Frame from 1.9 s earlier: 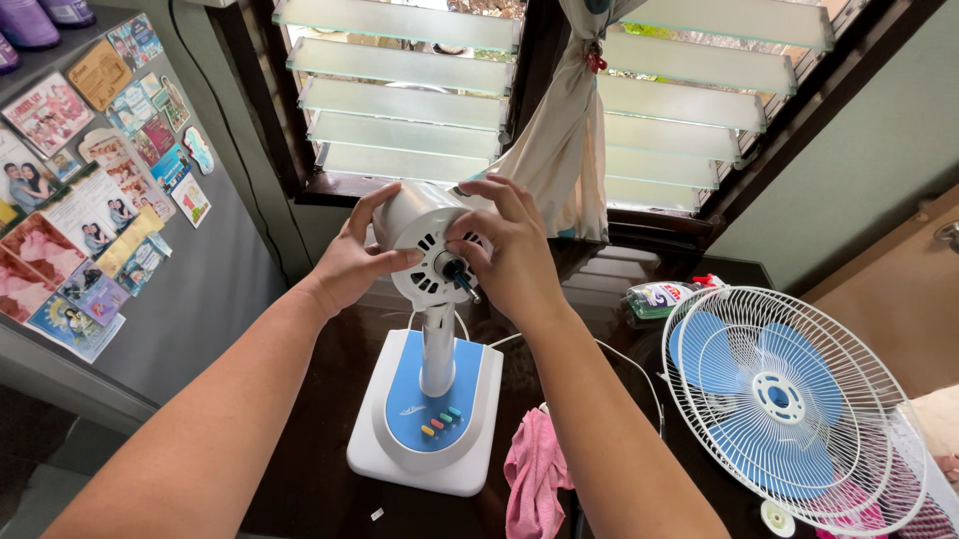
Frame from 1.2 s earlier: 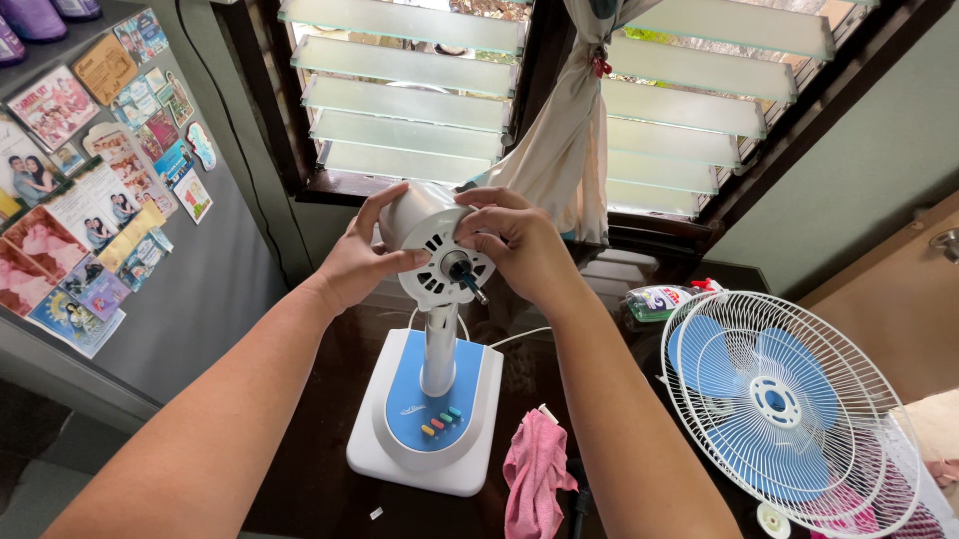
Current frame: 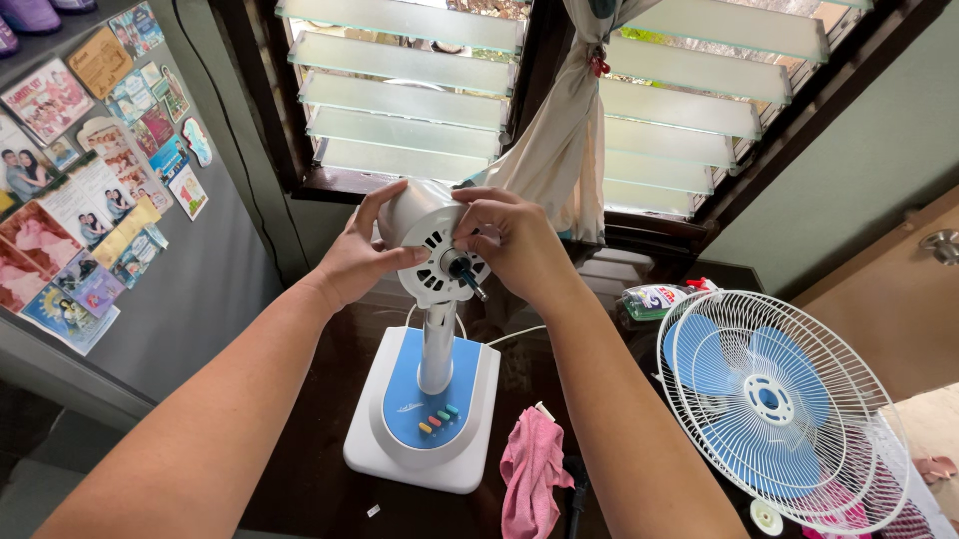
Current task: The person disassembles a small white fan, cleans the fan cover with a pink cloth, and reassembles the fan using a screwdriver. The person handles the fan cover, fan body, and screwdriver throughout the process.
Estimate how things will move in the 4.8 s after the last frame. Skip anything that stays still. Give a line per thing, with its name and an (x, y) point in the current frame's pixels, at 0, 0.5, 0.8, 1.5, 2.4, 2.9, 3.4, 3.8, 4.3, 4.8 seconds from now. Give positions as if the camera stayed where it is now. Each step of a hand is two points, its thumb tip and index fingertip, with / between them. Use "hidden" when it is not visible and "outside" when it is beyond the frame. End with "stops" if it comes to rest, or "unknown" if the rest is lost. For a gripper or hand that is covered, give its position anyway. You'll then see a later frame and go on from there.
right hand: (461, 241)/(460, 234) (464, 245)/(461, 232) (464, 246)/(461, 232) (460, 241)/(458, 233) (468, 250)/(478, 239) (459, 242)/(470, 244) (460, 237)/(468, 244) (453, 249)/(464, 245) (504, 234)/(510, 237) (475, 256)/(473, 241)

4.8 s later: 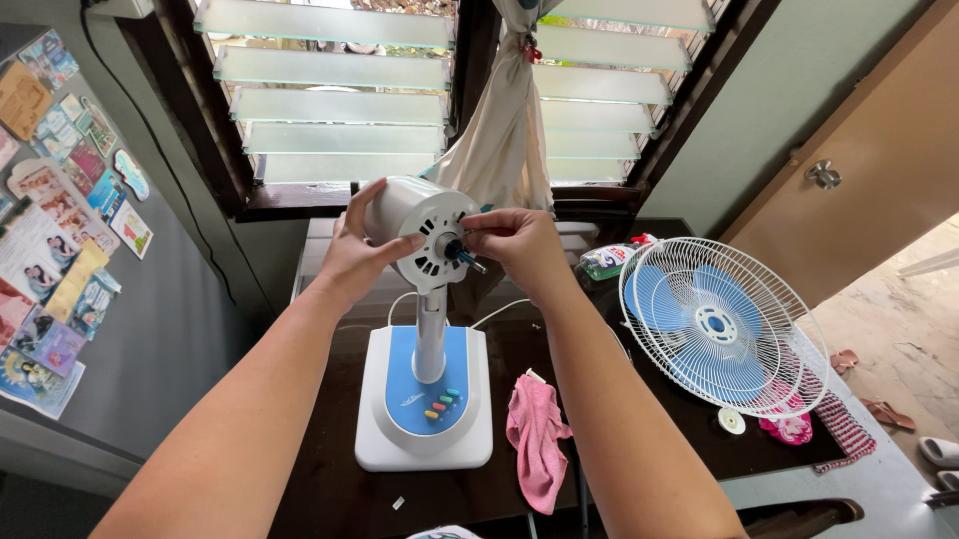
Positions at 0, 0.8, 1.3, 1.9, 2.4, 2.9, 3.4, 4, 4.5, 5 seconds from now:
left hand: (423, 246)/(383, 178) (435, 274)/(346, 178) (432, 273)/(363, 179) stops
right hand: (472, 237)/(466, 224) (462, 233)/(463, 230) (461, 234)/(462, 228) (449, 229)/(452, 220) (446, 221)/(442, 218) (442, 225)/(445, 220) (447, 223)/(451, 224) (443, 227)/(445, 220) (452, 225)/(446, 219) (461, 223)/(457, 217)

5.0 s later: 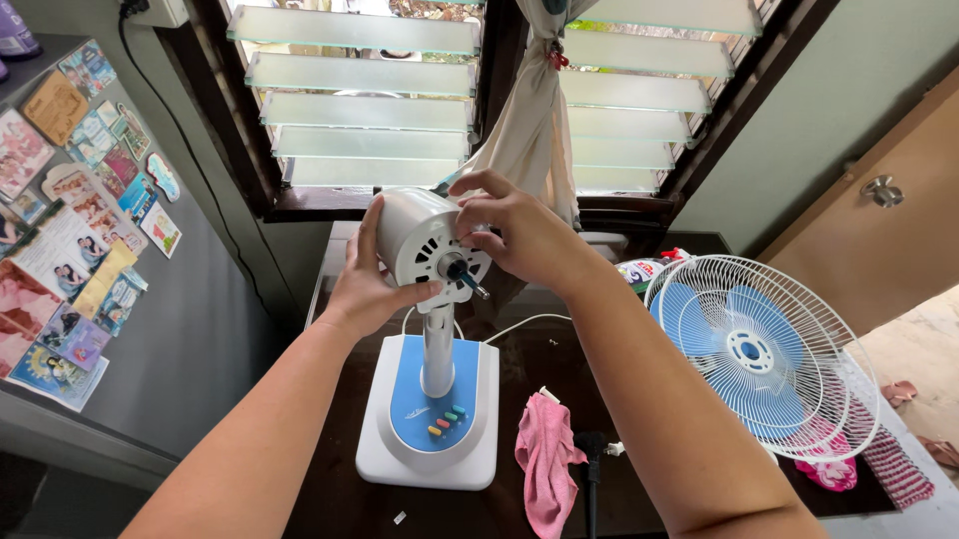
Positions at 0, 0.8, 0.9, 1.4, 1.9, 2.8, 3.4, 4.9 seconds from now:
right hand: (471, 244)/(466, 240) (456, 243)/(452, 216) (455, 242)/(449, 213) (451, 239)/(448, 215) (455, 239)/(445, 206) (453, 242)/(446, 202) (453, 247)/(442, 200) (461, 251)/(460, 202)

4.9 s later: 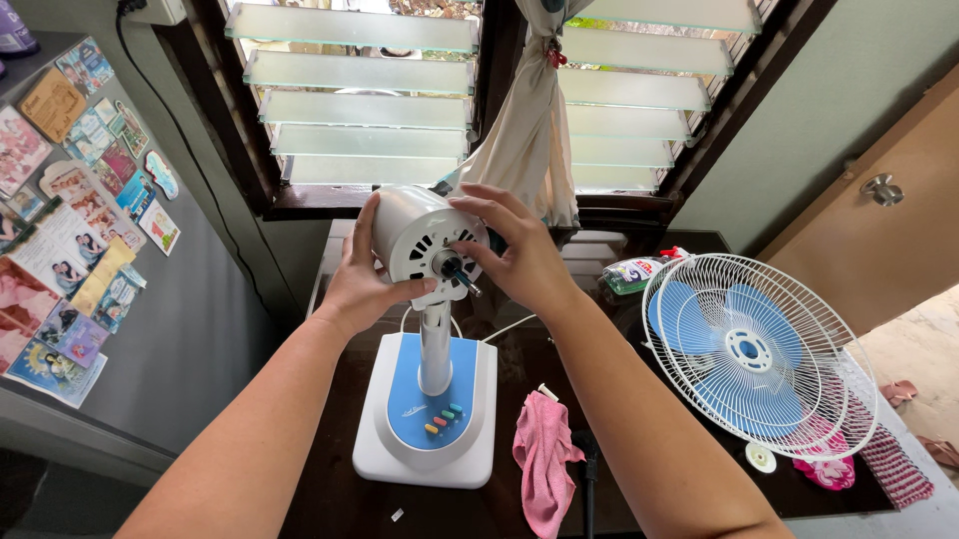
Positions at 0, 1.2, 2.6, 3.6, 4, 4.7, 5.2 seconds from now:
black and red screwdriver: hidden (659, 441) (535, 319) (530, 320) stops
right hand: (455, 247)/(454, 198) (651, 476)/(679, 436) (536, 351)/(542, 292) (532, 351)/(541, 294) (529, 348)/(538, 292) (531, 352)/(540, 296) (528, 355)/(538, 298)

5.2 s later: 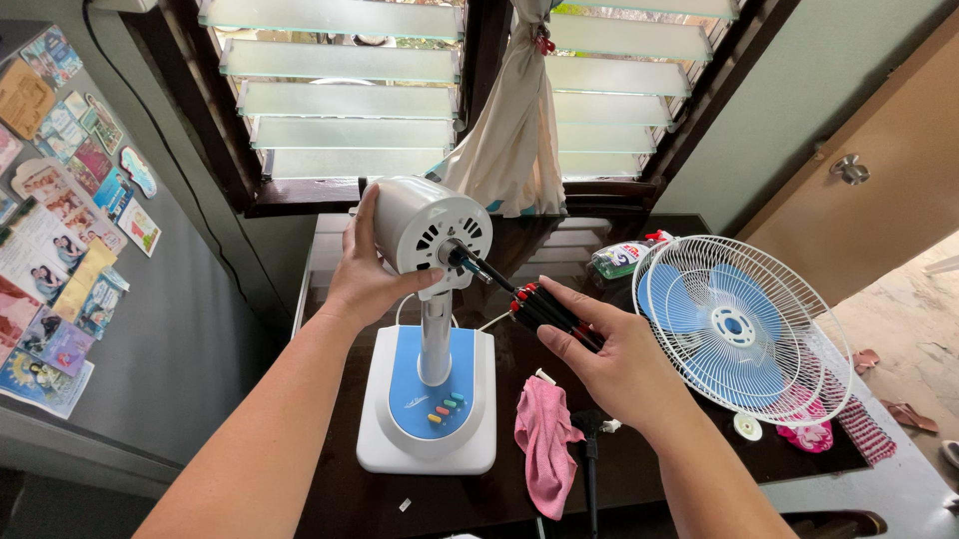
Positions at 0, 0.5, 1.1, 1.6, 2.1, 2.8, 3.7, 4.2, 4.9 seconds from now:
black and red screwdriver: (536, 305) (534, 302) (535, 301) (533, 304) (544, 308) (602, 396) hidden hidden hidden
right hand: (540, 336)/(544, 280) (540, 334)/(546, 279) (538, 331)/(545, 274) (536, 335)/(545, 273) (550, 341)/(555, 291) (602, 420)/(615, 387) (458, 235)/(458, 224) stops

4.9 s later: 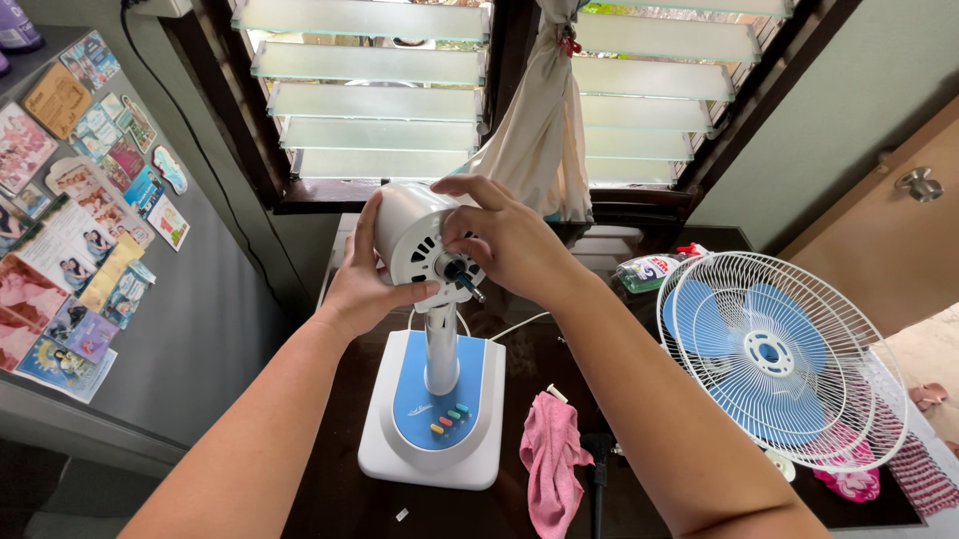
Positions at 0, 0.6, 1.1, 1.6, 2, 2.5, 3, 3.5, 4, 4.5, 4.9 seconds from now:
right hand: (455, 251)/(453, 241) (473, 269)/(475, 262) (470, 265)/(471, 258) (473, 265)/(470, 257) (472, 261)/(485, 196) (467, 259)/(466, 200) (474, 268)/(479, 210) (467, 265)/(479, 209) (470, 270)/(483, 213) (475, 261)/(486, 215) (472, 262)/(486, 213)

